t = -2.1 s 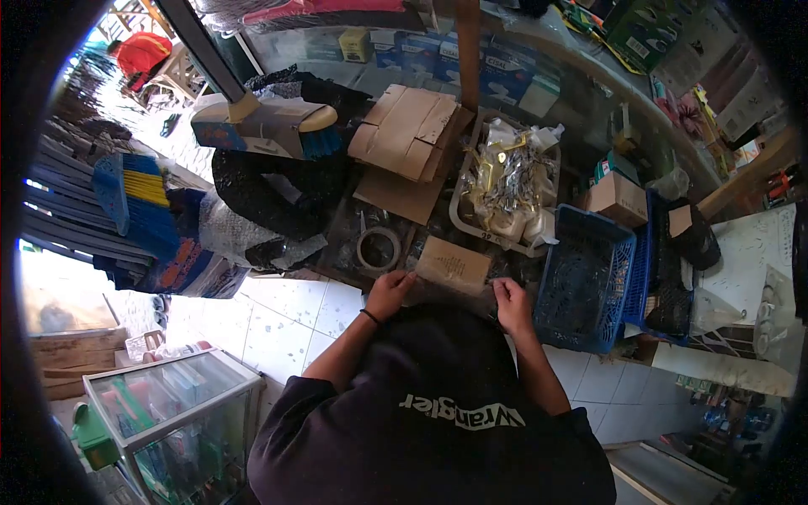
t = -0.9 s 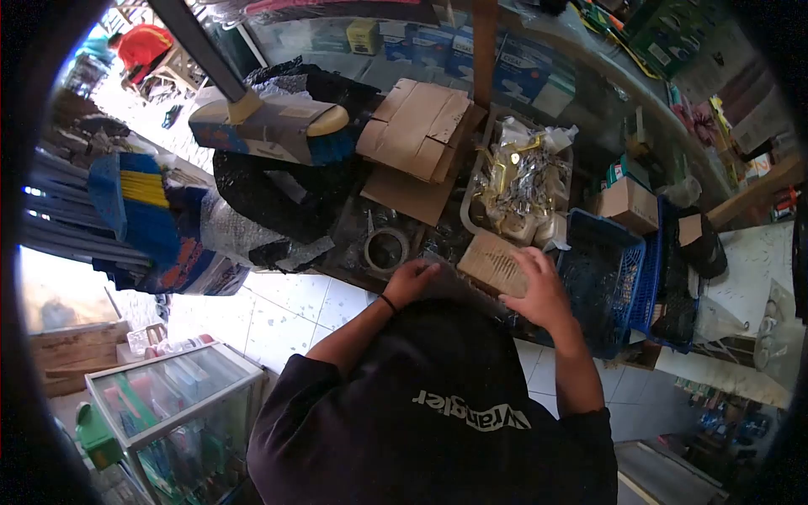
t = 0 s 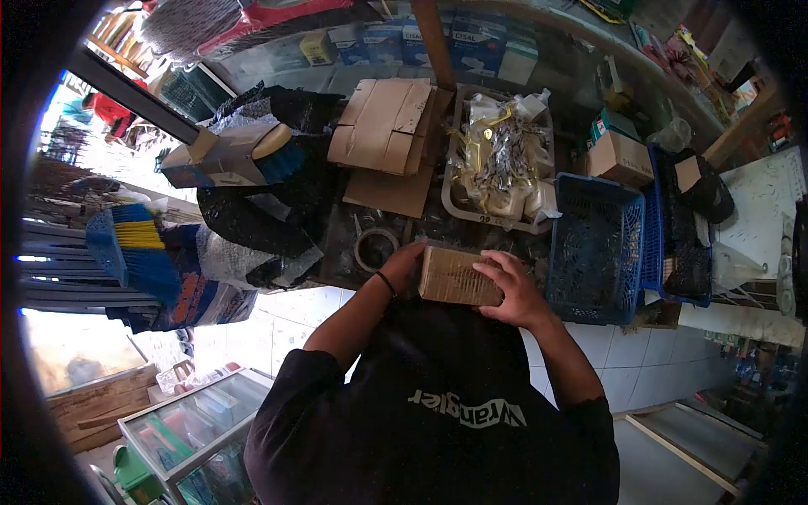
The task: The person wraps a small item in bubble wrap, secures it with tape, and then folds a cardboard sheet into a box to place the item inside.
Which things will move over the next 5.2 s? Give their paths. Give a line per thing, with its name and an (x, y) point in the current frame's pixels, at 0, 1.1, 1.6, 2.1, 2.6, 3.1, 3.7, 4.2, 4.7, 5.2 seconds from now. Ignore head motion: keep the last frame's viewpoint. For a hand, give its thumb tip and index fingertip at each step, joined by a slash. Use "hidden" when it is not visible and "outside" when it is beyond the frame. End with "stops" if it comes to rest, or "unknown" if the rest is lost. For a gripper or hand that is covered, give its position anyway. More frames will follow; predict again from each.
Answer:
small brown cardboard box: (461, 276) (465, 279) (464, 277) (466, 289) (464, 297) (465, 306) (490, 323) (522, 270) (517, 266) (515, 259)
clear bubble wrap sheet: hidden (479, 245) (476, 245) (476, 248) (484, 261) (493, 270) (533, 304) (481, 323) (505, 265) (496, 287)
left hand: (423, 241)/(436, 250) (444, 273)/(445, 251) (441, 271)/(445, 249) (436, 301)/(448, 252) (440, 298)/(459, 254) (472, 311)/(473, 278) (470, 353)/(512, 297) (501, 312)/(551, 230) (498, 282)/(542, 254) (489, 292)/(505, 281)
right hand: (482, 311)/(477, 266) (515, 252)/(519, 240) (500, 251)/(491, 259) (506, 259)/(501, 264) (509, 268)/(502, 267) (512, 278)/(506, 278) (565, 239)/(534, 249) (525, 260)/(481, 250) (534, 270)/(497, 251) (535, 271)/(500, 253)

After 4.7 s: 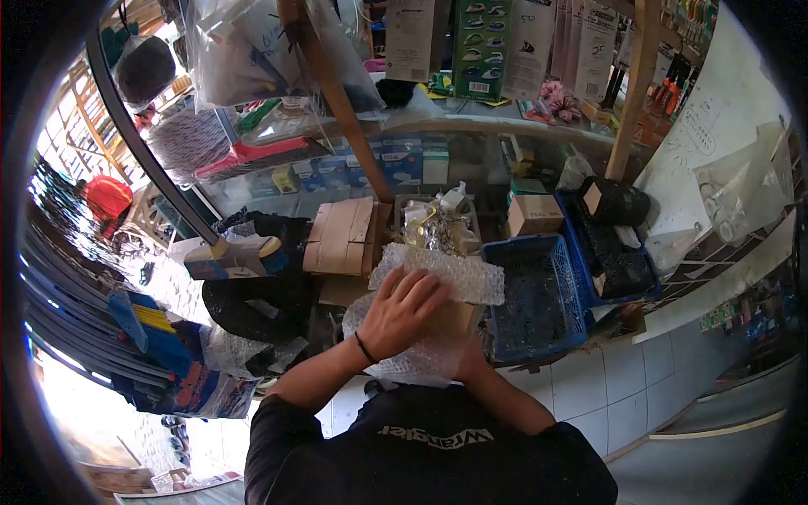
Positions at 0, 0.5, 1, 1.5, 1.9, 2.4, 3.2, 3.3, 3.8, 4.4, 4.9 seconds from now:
small brown cardboard box: (439, 307) (439, 304) (472, 306) (492, 279) (475, 276) (442, 272) (398, 287) (398, 284) (424, 296) stops
clear bubble wrap sheet: (432, 309) (433, 328) (465, 333) (486, 327) (470, 322) (436, 318) (410, 321) (409, 321) (417, 329) stops
left hand: (427, 319)/(445, 288) (422, 328)/(431, 317) (461, 333)/(472, 312) (483, 308)/(493, 283) (461, 299)/(470, 276) (429, 297)/(441, 274) (393, 291)/(404, 237) (396, 290)/(405, 234) (419, 323)/(438, 286) (414, 319)/(432, 305) (419, 320)/(433, 276)
right hand: (460, 312)/(429, 305) (463, 313)/(434, 309) (476, 321)/(456, 312) (529, 324)/(483, 346) (507, 348)/(482, 355) (476, 346)/(454, 352) (456, 367)/(440, 367) (453, 365)/(440, 368) (454, 337)/(438, 339) (460, 333)/(443, 335) (460, 333)/(444, 338)

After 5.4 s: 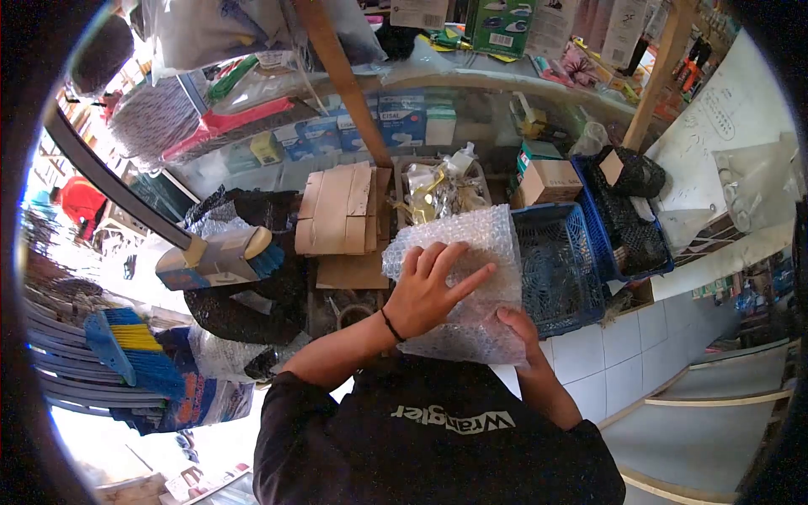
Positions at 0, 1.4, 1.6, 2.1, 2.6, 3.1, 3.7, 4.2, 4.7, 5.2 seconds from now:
small brown cardboard box: (457, 271) (461, 278) (455, 268) (449, 294) (445, 305) (448, 308) (441, 316) (424, 332) (440, 320) (440, 312)
clear bubble wrap sheet: (461, 288) (459, 299) (455, 288) (446, 296) (444, 305) (450, 311) (447, 315) (430, 332) (446, 318) (444, 322)
roll of clear tape: (357, 318) (357, 318) (357, 318) (357, 318) (357, 318) (357, 318) (357, 318) (357, 318) (349, 313) (446, 313)
left hand: (457, 292)/(489, 265) (465, 310)/(450, 248) (463, 296)/(434, 240) (463, 317)/(452, 275) (452, 330)/(451, 309) (439, 307)/(439, 299) (419, 319)/(417, 303) (406, 317)/(406, 308) (415, 312)/(413, 302) (391, 313)/(384, 307)
right hand: (500, 309)/(481, 306) (500, 307)/(475, 298) (508, 301)/(471, 292) (511, 299)/(466, 291) (498, 294)/(464, 302) (487, 299)/(485, 301) (467, 299)/(481, 296) (360, 321)/(363, 315) (341, 331)/(354, 323) (449, 328)/(442, 326)

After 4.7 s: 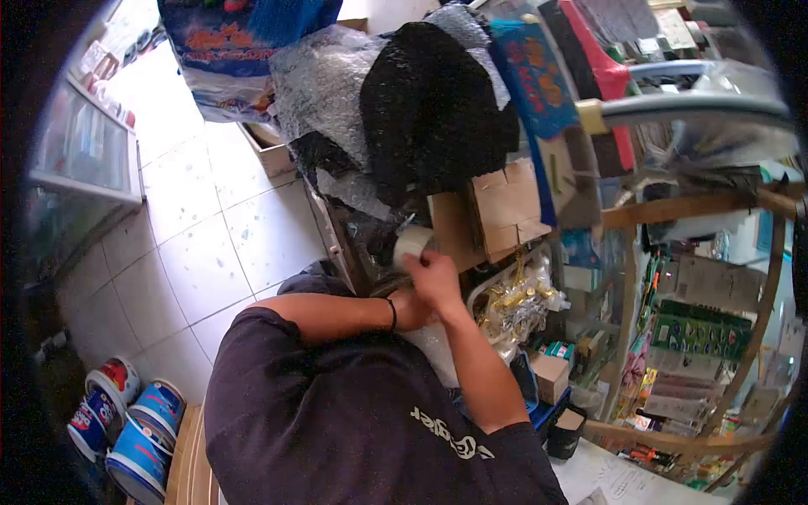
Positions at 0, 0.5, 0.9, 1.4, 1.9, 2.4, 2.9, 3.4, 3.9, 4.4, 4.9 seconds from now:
roll of clear tape: (414, 249) (493, 385) (399, 450) (390, 446) (375, 425) (374, 377) (370, 327) (357, 317) (359, 323) (359, 370) (418, 439)
black-handled scissors: (393, 236) (393, 236) (393, 236) (393, 236) (393, 236) (393, 236) (398, 234) (403, 232) (403, 234) (401, 263) (497, 445)
left hand: (432, 317)/(437, 308) (474, 333)/(473, 320) (419, 449)/(420, 438) (410, 441)/(407, 433) (396, 422)/(400, 413) (389, 332)/(386, 329) (395, 250)/(387, 248) (390, 234)/(391, 235) (392, 244)/(394, 241) (391, 303)/(390, 299) (479, 407)/(475, 404)
right hand: (404, 257)/(411, 263) (503, 407)/(492, 394) (409, 458)/(400, 449) (416, 452)/(401, 449) (382, 433)/(371, 424) (366, 402)/(361, 389) (367, 365)/(362, 351) (372, 242)/(385, 250) (377, 243)/(394, 246) (402, 263)/(403, 254) (506, 472)/(507, 439)

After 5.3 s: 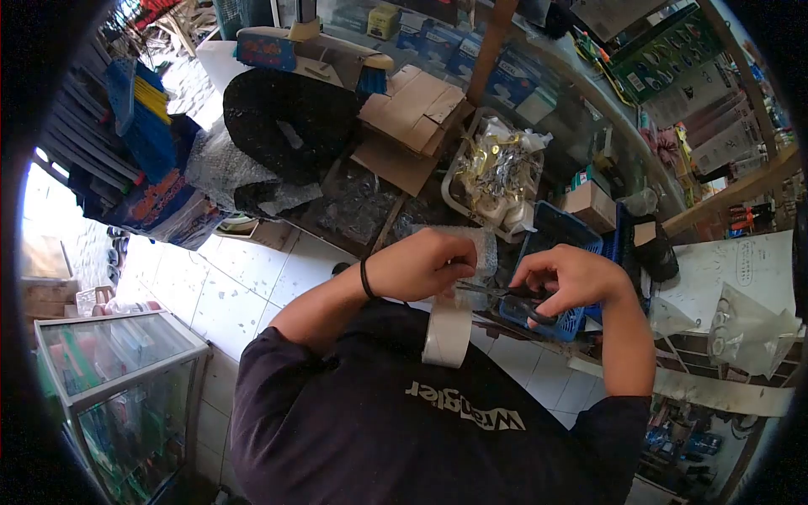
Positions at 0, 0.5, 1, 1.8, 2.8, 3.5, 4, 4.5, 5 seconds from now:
roll of clear tape: (447, 336) (451, 339) (460, 336) (463, 332) (453, 336) (436, 345) (421, 338) (418, 321) (385, 289)
black-handled scissors: (511, 298) (514, 295) (518, 293) (519, 288) (494, 285) (473, 290) (462, 276) (503, 241) (401, 244)
left hand: (471, 271)/(468, 271) (469, 271)/(468, 273) (477, 273)/(476, 272) (478, 266)/(479, 266) (467, 267)/(461, 266) (451, 276)/(443, 278) (427, 255)/(423, 271) (401, 224)/(412, 256) (363, 207)/(382, 235)
right hand: (541, 317)/(520, 288) (539, 316)/(520, 287) (548, 307)/(528, 287) (547, 307)/(524, 278) (524, 298)/(499, 276) (509, 300)/(482, 281) (498, 282)/(470, 265) (518, 250)/(499, 233) (405, 259)/(411, 241)

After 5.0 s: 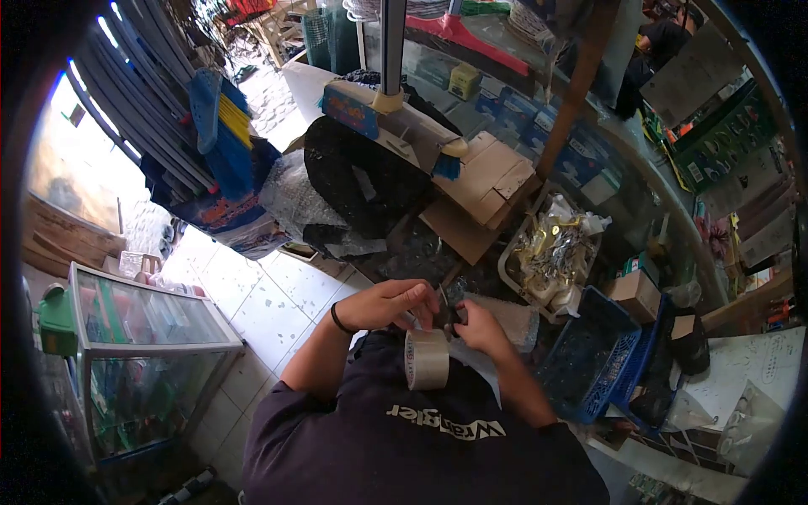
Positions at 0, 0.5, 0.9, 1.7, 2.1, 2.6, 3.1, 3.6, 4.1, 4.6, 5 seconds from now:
roll of clear tape: (427, 360) (401, 335) (429, 363) (447, 374) (443, 358) (437, 320) (438, 287) (447, 294) stops
black-handled scissors: (451, 311) (429, 279) (429, 275) (437, 275) stops
left hand: (423, 285)/(434, 309) (397, 263)/(415, 287) (409, 296)/(428, 308) (418, 326)/(434, 330) (412, 312)/(432, 316) (395, 268)/(417, 274) (402, 284)/(399, 287) (473, 344)/(465, 331) (494, 362)/(489, 342) (475, 366)/(492, 344) (469, 356)/(487, 340)
right hand: (451, 325)/(460, 308) (432, 288)/(439, 274) (427, 288)/(434, 275) (450, 396)/(443, 383) (445, 379)/(440, 367) (437, 341)/(437, 329) (431, 307)/(433, 300) (485, 333)/(470, 347) (500, 352)/(495, 355) (542, 339)/(537, 340) (509, 361)/(515, 353)

